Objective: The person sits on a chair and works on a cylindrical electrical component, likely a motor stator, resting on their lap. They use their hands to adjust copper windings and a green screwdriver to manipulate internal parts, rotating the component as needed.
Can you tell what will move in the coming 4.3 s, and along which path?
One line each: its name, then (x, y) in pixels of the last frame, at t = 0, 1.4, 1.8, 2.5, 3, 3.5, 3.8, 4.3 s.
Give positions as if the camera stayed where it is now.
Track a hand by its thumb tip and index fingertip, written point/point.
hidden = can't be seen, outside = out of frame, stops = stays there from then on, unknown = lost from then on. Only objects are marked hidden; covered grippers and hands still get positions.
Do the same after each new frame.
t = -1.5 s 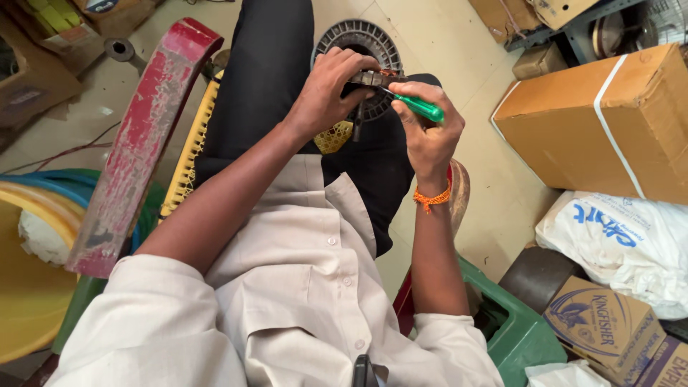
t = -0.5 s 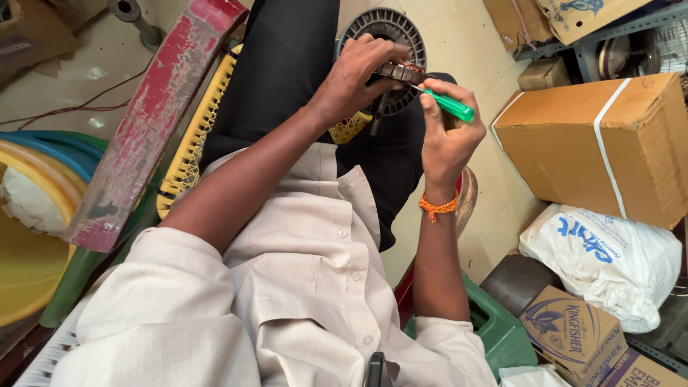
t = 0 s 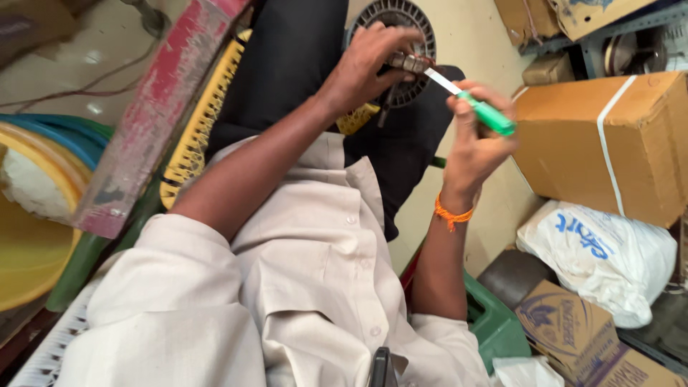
green-handled screwdriver: (482, 111) (491, 82) (491, 52) (500, 62) (482, 64) (495, 64) (497, 54) (486, 51)
motor stator with copper windings and shaft: (406, 62) (421, 50) (423, 49) (424, 41) (423, 50) stops
left hand: (410, 78)/(420, 39) (414, 81)/(439, 31) (408, 81)/(434, 42) (422, 74)/(440, 10) (411, 81)/(439, 40) (412, 81)/(434, 46) (413, 78)/(437, 40) (415, 80)/(433, 46)
right hand: (462, 94)/(475, 88) (463, 78)/(488, 72) (459, 53)/(482, 36) (478, 53)/(491, 55) (453, 59)/(473, 49) (476, 58)/(484, 58) (477, 49)/(490, 45) (461, 44)/(482, 36)

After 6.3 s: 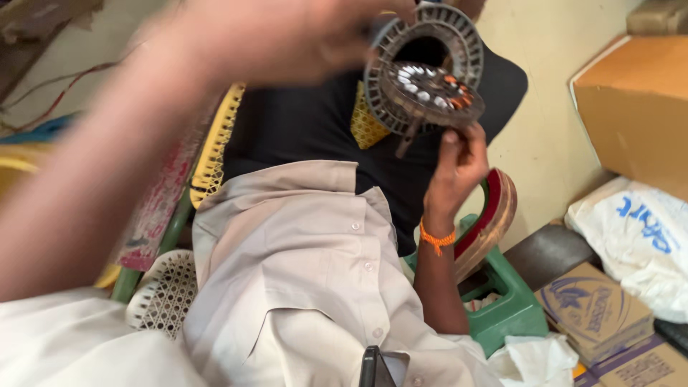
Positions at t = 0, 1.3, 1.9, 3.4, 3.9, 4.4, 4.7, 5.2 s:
left hand: (360, 79)/(397, 14) (441, 103)/(479, 46) (431, 105)/(439, 91) (448, 75)/(445, 75) (435, 114)/(454, 89) (434, 108)/(442, 90) (450, 82)/(443, 67) (464, 70)/(464, 72)
right hand: (451, 127)/(455, 116) (421, 140)/(432, 125) (481, 124)/(475, 122) (425, 123)/(432, 126) (430, 146)/(432, 145) (485, 94)/(488, 99) (487, 40)/(517, 75) (455, 115)/(461, 116)

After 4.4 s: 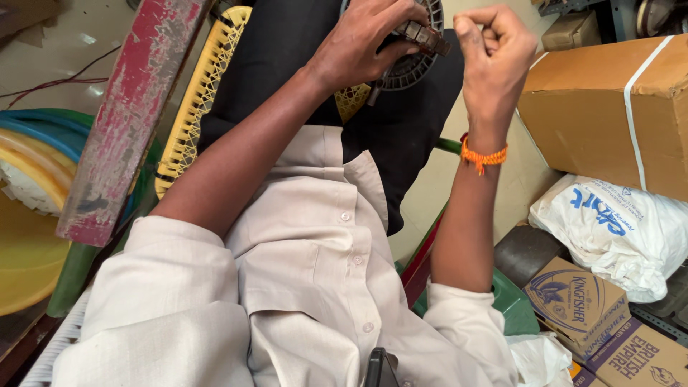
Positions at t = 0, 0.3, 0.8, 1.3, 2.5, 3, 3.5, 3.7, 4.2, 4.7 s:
motor stator with copper windings and shaft: (420, 35) (419, 36) (408, 29) (412, 31) (420, 42) (409, 26) (421, 35) stops
left hand: (413, 48)/(422, 18) (427, 17)/(417, 9) (437, 10)/(436, 16) (423, 5)/(412, 7) (454, 16)/(431, 18) (438, 11)/(437, 13) (415, 48)/(425, 6) (421, 45)/(420, 18) (412, 48)/(416, 16) (413, 46)/(414, 17)
right hand: (461, 19)/(464, 28) outside/(485, 12) (437, 38)/(443, 42) (393, 77)/(394, 76) unknown

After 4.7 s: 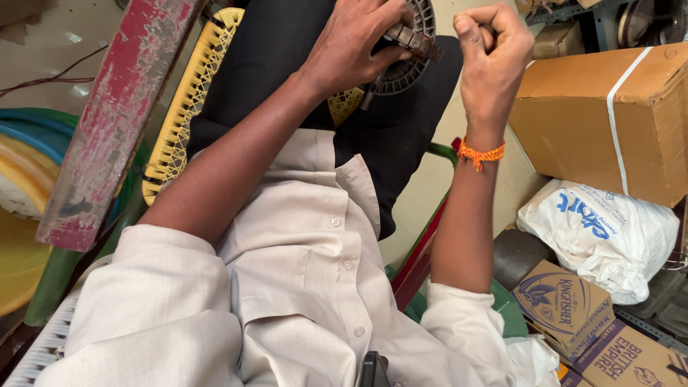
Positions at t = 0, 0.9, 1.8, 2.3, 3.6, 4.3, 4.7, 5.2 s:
motor stator with copper windings and shaft: (410, 41) (396, 36) (404, 38) (410, 37) (399, 28) (413, 36) stops
thin copper wire: hidden hidden (431, 69) (439, 37) (414, 40) hidden hidden hidden
left hand: (404, 52)/(405, 24) (426, 22)/(426, 32) (401, 55)/(413, 28) (407, 51)/(416, 19) (416, 25)/outside (414, 55)/(424, 25) (414, 55)/(425, 28) (447, 13)/outside
right hand: (458, 13)/(464, 26) (414, 56)/(417, 60) (441, 78)/(442, 85) (449, 33)/(452, 44) (412, 53)/(413, 50) (434, 93)/(436, 97) (465, 20)/(464, 24) outside

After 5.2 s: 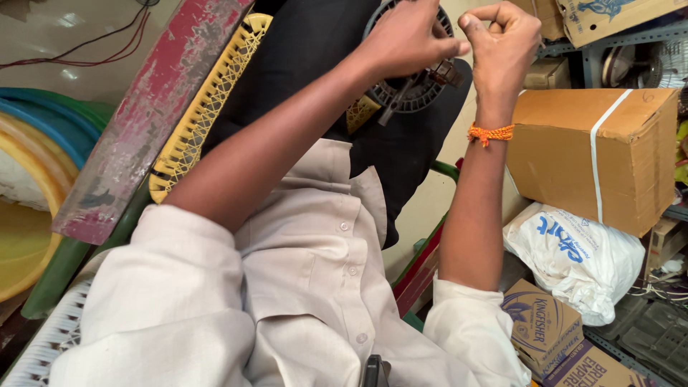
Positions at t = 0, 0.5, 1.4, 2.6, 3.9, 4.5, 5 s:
motor stator with copper windings and shaft: (430, 67) (421, 58) (431, 69) (420, 57) (431, 66) (431, 64) (419, 58)
left hand: (462, 47)/(442, 29) (437, 51)/(437, 56) (428, 84)/(438, 66) (436, 47)/(437, 55) (433, 83)/(440, 58) (455, 54)/(457, 47) (441, 45)/(444, 46)
right hand: (466, 17)/(471, 20) (444, 76)/(448, 77) (482, 94)/(484, 103) (436, 86)/(436, 83) (481, 63)/(484, 70) (468, 21)/(476, 27) (449, 89)/(447, 83)

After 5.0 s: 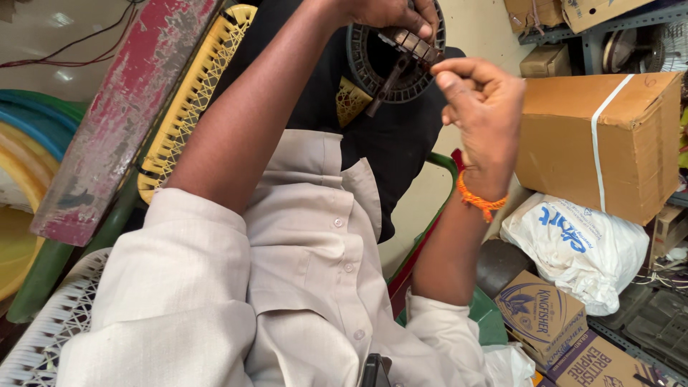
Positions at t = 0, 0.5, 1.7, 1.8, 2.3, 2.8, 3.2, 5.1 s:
motor stator with copper windings and shaft: (411, 44) (418, 48) (425, 54) (425, 54) (424, 52) (408, 45) (420, 60) hidden
left hand: (433, 29)/(437, 31) (434, 18)/(437, 18) (423, 70)/(432, 44) (421, 70)/(434, 44) (451, 33)/(432, 28) (434, 37)/(433, 40) (421, 69)/(430, 33) unknown
right hand: (441, 73)/(438, 67) (393, 103)/(390, 98) (473, 42)/(451, 48) (478, 43)/(458, 40) (461, 20)/(444, 19) (426, 69)/(419, 73) (399, 101)/(398, 97) (439, 56)/(443, 56)

